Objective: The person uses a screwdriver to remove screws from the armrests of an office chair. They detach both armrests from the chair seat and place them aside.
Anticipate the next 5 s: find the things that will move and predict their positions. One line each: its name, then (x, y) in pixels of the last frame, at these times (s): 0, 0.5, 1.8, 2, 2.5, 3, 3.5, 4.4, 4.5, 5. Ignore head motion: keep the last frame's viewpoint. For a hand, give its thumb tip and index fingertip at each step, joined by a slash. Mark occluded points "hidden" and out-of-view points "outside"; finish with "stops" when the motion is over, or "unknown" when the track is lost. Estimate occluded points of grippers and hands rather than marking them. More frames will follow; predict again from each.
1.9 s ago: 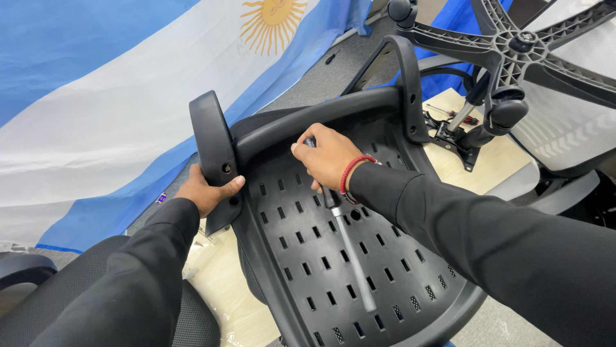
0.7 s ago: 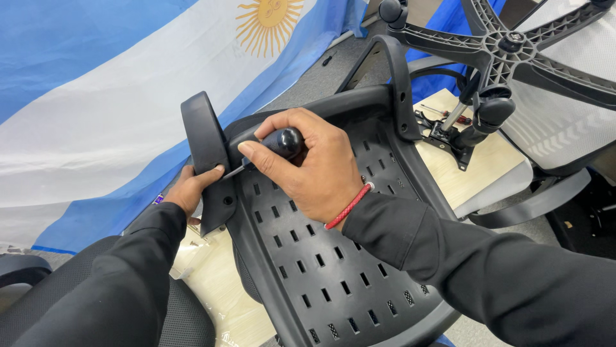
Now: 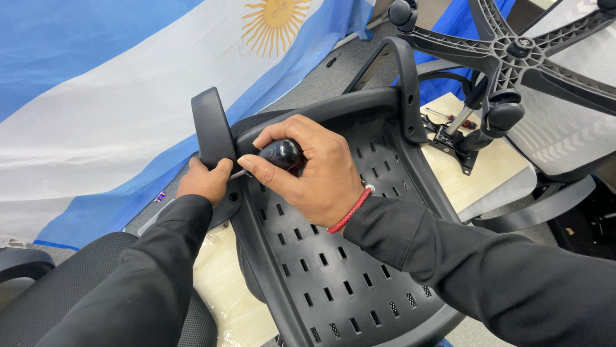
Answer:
black-handled screwdriver: (274, 157) (273, 169) (252, 187) (248, 182) (241, 131) (257, 159) (247, 155) (246, 157) (258, 152) (253, 181)
left hand: (227, 162)/(202, 168) (227, 162)/(202, 168) (239, 177)/(208, 159) stops
right hand: (247, 165)/(262, 144) (245, 180)/(261, 158) (229, 209)/(234, 179) (224, 203)/(226, 169) (212, 152)/(211, 148) (261, 193)/(265, 190) (230, 155)/(233, 164) (237, 141)/(275, 151) (223, 160)/(268, 151) (225, 151)/(221, 159)

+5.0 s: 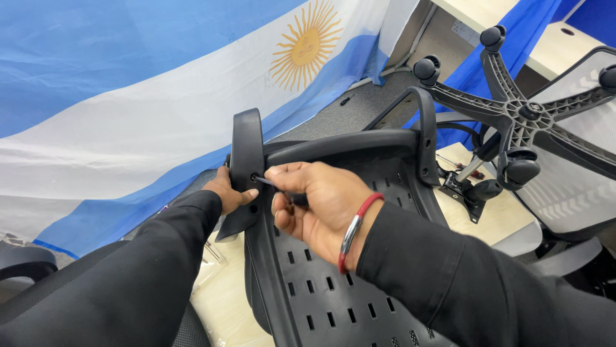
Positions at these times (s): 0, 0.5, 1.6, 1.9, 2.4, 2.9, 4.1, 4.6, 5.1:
black-handled screwdriver: (291, 195) (293, 177) (293, 199) (292, 182) (282, 186) (302, 186) (267, 175) hidden hidden
right hand: (271, 165)/(266, 172) (273, 162)/(272, 178) (283, 183)/(262, 184) (271, 171)/(258, 173) (297, 217)/(294, 222) (319, 193)/(318, 190) (285, 179)/(293, 184) (276, 186)/(278, 163) (290, 195)/(282, 182)

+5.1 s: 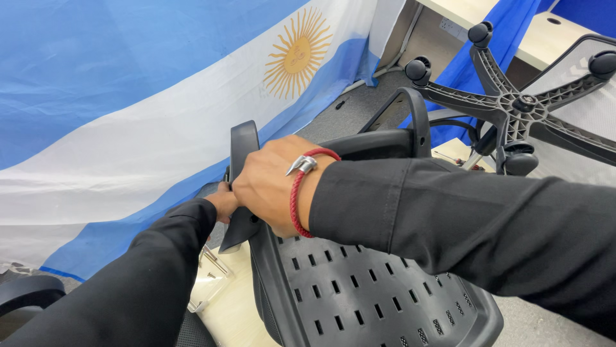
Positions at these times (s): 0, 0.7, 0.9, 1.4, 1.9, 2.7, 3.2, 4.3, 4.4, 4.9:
black-handled screwdriver: hidden (283, 195) (281, 196) (278, 201) (292, 203) (295, 220) (290, 238) (271, 203) (268, 201) (283, 203)
left hand: (255, 194)/(230, 185) (254, 184)/(228, 181) (252, 185)/(225, 185) (254, 184)/(223, 183) (252, 187)/(222, 184) (254, 191)/(223, 185) (256, 198)/(224, 182) (259, 205)/(227, 184) stops
right hand: (286, 209)/(277, 195) (285, 207)/(299, 208) (288, 208)/(300, 203) (278, 214)/(284, 198) (266, 180)/(267, 184) (286, 206)/(279, 227) (290, 223)/(277, 245) (268, 209)/(269, 202) (271, 205)/(269, 200) (270, 195)/(278, 198)

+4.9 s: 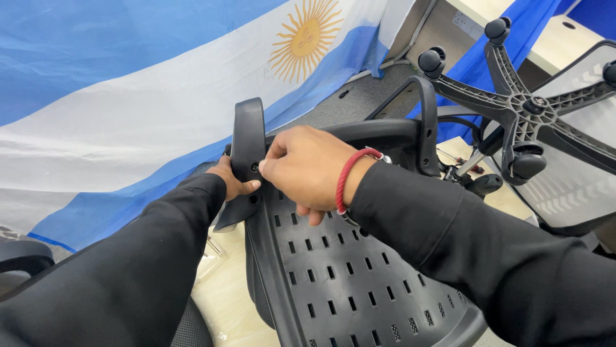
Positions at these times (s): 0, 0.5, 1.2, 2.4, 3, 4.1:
black-handled screwdriver: (291, 181) (301, 185) (294, 182) (397, 231) (331, 139) (330, 120)
black office chair seat with backrest and armrests: (346, 236) (346, 234) (349, 232) (337, 229) (349, 226) (332, 202)
left hand: (259, 187)/(225, 163) (261, 184)/(228, 161) (260, 184)/(225, 161) (249, 176)/(219, 163) (258, 186)/(230, 171) (255, 236)/(241, 258)
right hand: (279, 172)/(285, 176) (296, 172)/(285, 187) (300, 196)/(311, 192) (400, 249)/(411, 241) (352, 152)/(343, 114) (334, 133)/(337, 113)

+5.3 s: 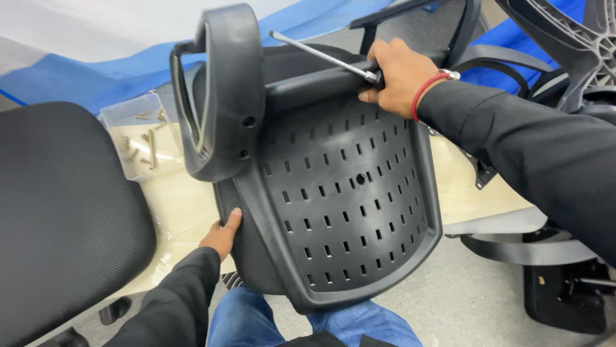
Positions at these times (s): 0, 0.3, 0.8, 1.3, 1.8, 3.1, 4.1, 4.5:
black-handled screwdriver: (351, 69) (351, 75) (362, 119) (333, 240) (338, 218) (325, 205) (326, 208) (330, 191)
black office chair seat with backrest and armrests: (332, 183) (327, 184) (323, 194) (336, 191) (347, 187) (341, 179) stops
left hand: (240, 212)/(221, 220) (194, 202)/(171, 179) (224, 159)/(221, 120) (252, 107)/(223, 101) (255, 90)/(226, 89) (241, 100)/(215, 78) (245, 103)/(218, 81) (245, 107)/(218, 84)
right hand: (362, 97)/(373, 62) (365, 105)/(375, 67) (363, 145)/(381, 109) (338, 253)/(322, 246) (360, 251)/(351, 217) (336, 199)/(313, 232) (339, 197)/(324, 226) (336, 192)/(335, 226)

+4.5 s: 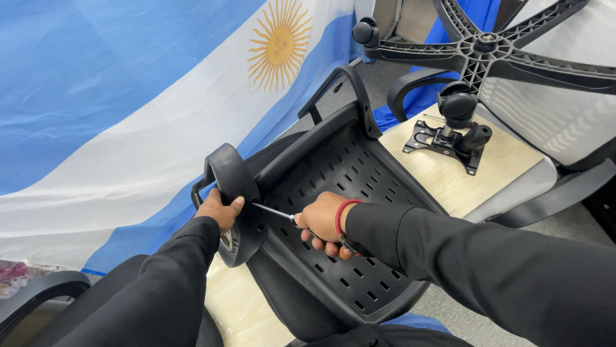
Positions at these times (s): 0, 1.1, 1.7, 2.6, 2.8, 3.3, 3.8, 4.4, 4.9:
black-handled screwdriver: (294, 219) (301, 230) (295, 219) (299, 224) (296, 219) (304, 231) (298, 213) (306, 228) (304, 231)
left hand: (242, 197)/(222, 192) (256, 199)/(225, 194) (258, 203)/(228, 194) (260, 201)/(228, 192) (262, 199)/(224, 193) (262, 194)/(225, 192) (255, 200)/(225, 190) (254, 200)/(228, 187) (252, 192)/(238, 189)
right hand: (297, 218)/(308, 238) (302, 220)/(290, 240) (307, 236)/(319, 235) (307, 239)/(320, 237) (305, 235)/(317, 237) (312, 223)/(296, 241) (318, 231)/(326, 224) (308, 224)/(310, 247) (302, 218)/(297, 244)

